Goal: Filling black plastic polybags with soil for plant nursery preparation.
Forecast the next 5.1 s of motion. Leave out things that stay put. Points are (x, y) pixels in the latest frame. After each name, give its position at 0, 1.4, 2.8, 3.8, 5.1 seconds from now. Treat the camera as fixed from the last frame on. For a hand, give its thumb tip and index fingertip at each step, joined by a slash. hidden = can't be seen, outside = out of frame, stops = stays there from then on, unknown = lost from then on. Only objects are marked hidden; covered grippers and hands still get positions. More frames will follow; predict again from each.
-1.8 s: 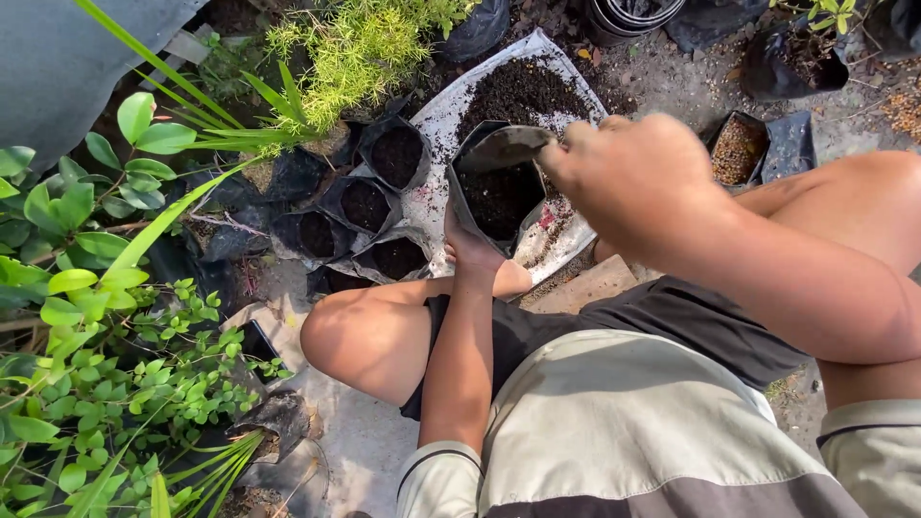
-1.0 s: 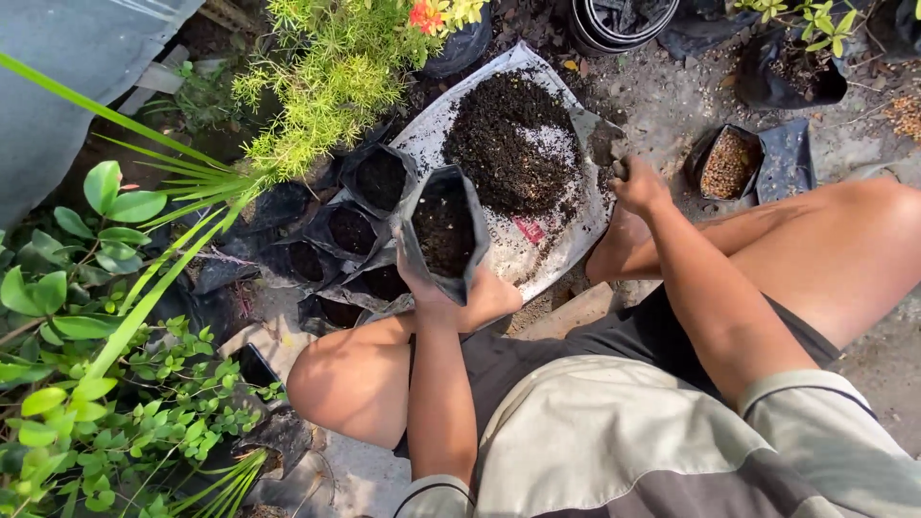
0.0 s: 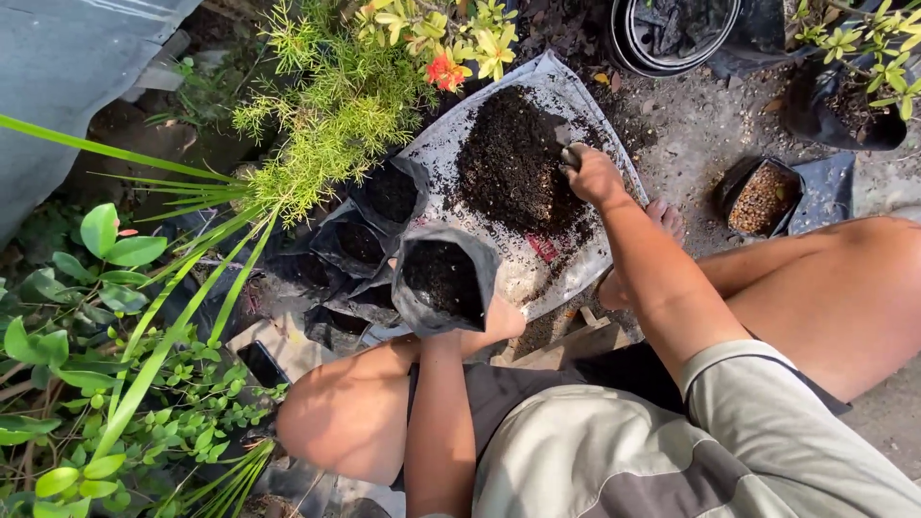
black plastic polybag with soil: (443, 281) (504, 286) (514, 270) (465, 266) (468, 254)
metal garden trowel: (558, 141) (581, 297) (515, 226) (630, 196) (570, 138)
left hand: (409, 260)/(451, 244) (443, 276)/(481, 256) (440, 267)/(484, 246) (423, 270)/(464, 243) (403, 254)/(437, 230)
right hand: (568, 170)/(568, 155) (651, 330)/(643, 298) (551, 304)/(573, 269) (625, 221)/(643, 216) (605, 159)/(603, 149)

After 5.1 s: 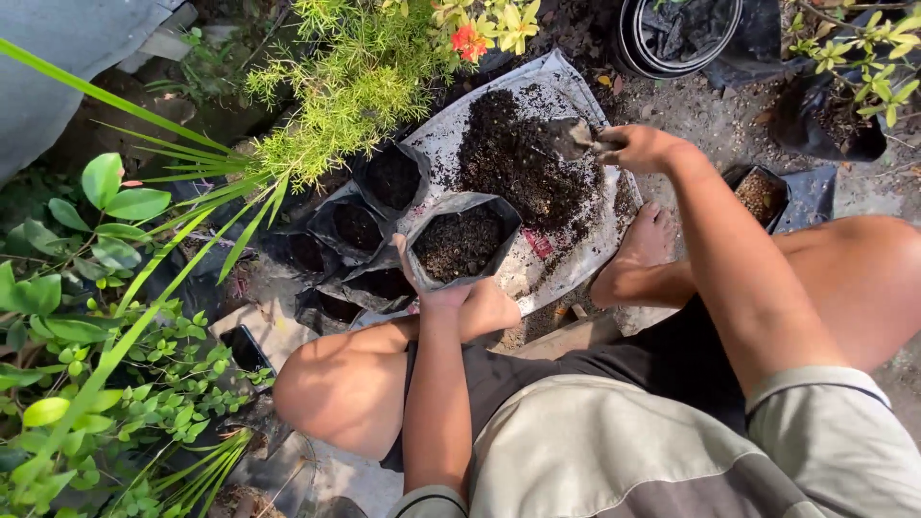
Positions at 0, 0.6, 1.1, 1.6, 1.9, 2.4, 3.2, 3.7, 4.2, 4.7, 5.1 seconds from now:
black plastic polybag with soil: (460, 242) (509, 234) (508, 251) (516, 273) (526, 317) (525, 275) (537, 306) (529, 305) (534, 291) (535, 296) (546, 287)
metal garden trowel: (567, 138) (566, 273) (608, 193) (594, 231) stops
left hand: (396, 234)/(431, 216) (445, 226)/(481, 207) (436, 251)/(482, 221) (441, 266)/(489, 235) (462, 280)/(506, 258) (469, 251)/(521, 242) (486, 264)/(524, 245) (485, 262)/(529, 244) (453, 262)/(499, 247) (440, 273)/(489, 258) (448, 274)/(499, 262)
right hand: (600, 160)/(598, 151) (634, 265)/(628, 251) (614, 202)/(618, 205) (610, 236)/(604, 217) (566, 300)/(579, 301) (538, 318)/(520, 298) (546, 343)/(555, 298) (550, 326)/(556, 296) (550, 314)/(557, 288) (556, 308)/(566, 282) (560, 297)/(571, 275)

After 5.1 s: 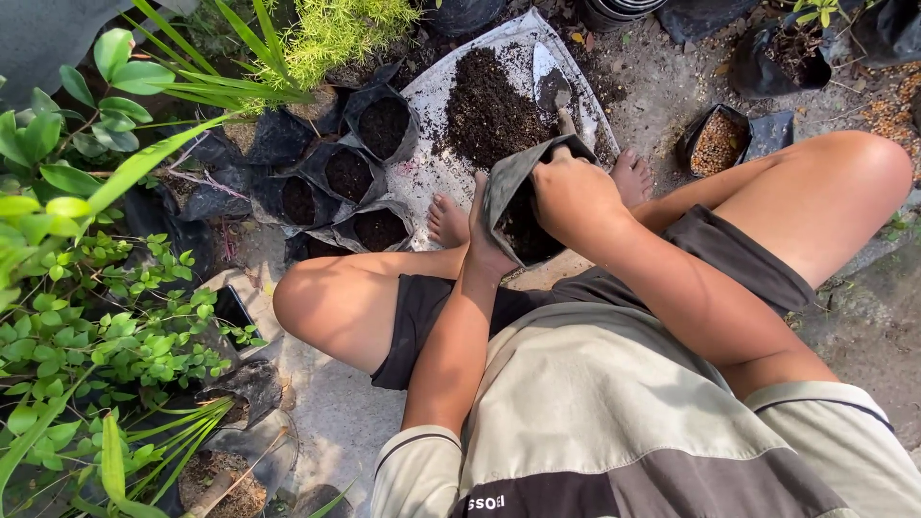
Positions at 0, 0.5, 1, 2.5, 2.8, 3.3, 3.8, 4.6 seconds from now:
left hand: (426, 204)/(474, 192) (457, 185)/(507, 173) (458, 184)/(514, 172) (465, 173)/(515, 167) (475, 179)/(530, 173) (473, 178)/(522, 174) (460, 177)/(522, 169) (465, 178)/(519, 171)
right hand: (534, 206)/(543, 184) (525, 222)/(529, 192) (523, 229)/(523, 191) (524, 253)/(511, 200) (526, 224)/(525, 180) (529, 240)/(531, 188) (519, 250)/(509, 196) (534, 213)/(534, 180)

